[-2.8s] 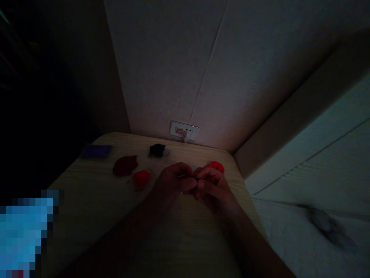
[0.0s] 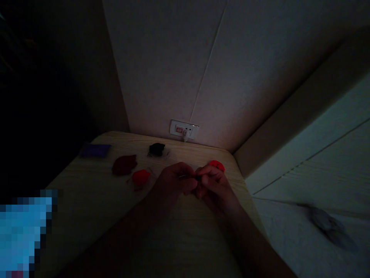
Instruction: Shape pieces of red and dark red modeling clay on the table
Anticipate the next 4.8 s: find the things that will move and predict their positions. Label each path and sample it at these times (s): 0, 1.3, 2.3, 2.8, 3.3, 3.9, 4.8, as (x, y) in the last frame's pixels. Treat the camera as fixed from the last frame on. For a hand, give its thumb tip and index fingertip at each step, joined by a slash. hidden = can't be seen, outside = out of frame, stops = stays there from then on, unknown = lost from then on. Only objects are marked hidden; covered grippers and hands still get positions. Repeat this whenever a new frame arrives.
left hand: (197, 182)/(193, 177) (197, 177)/(191, 177) (195, 172)/(189, 174) (195, 171)/(191, 174) (195, 174)/(192, 171) (198, 175)/(191, 173) (195, 172)/(192, 175)
right hand: (203, 178)/(198, 175) (198, 176)/(197, 175) (196, 175)/(195, 173) (197, 174)/(196, 170) (200, 174)/(198, 169) (201, 174)/(198, 170) (199, 178)/(197, 173)

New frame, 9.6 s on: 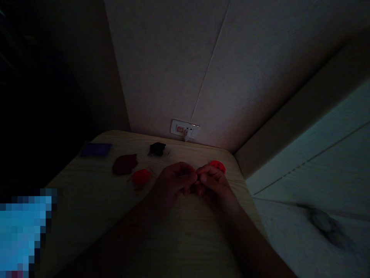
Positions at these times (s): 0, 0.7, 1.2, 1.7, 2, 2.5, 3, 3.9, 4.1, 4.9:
left hand: (198, 174)/(192, 175) (198, 175)/(193, 175) (199, 176)/(192, 174) (199, 176)/(192, 174) (202, 178)/(194, 175) (201, 175)/(193, 173) (197, 172)/(193, 171) (184, 163)/(190, 169) (184, 164)/(190, 170) (192, 168)/(191, 173)

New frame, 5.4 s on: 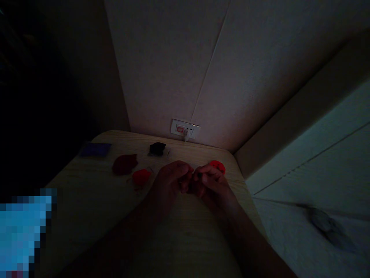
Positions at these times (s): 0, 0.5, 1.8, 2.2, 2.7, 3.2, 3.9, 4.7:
left hand: (190, 167)/(191, 173) (190, 167)/(191, 173) (199, 175)/(193, 173) (198, 172)/(194, 174) (196, 171)/(192, 174) (199, 173)/(193, 172) (202, 177)/(199, 172) (197, 171)/(192, 172)

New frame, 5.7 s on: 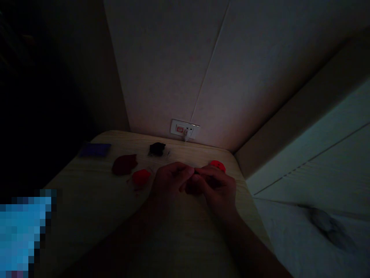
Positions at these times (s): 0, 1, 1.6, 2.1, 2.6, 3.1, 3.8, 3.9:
small piece of dark red clay: (195, 171) (194, 172) (196, 173) (196, 178) stops
left hand: (194, 167)/(191, 176) (195, 172)/(192, 171) (195, 171)/(192, 170) (196, 172)/(190, 174) (197, 173)/(190, 176) (197, 175)/(191, 175) (200, 180)/(191, 174) (199, 181)/(191, 175)

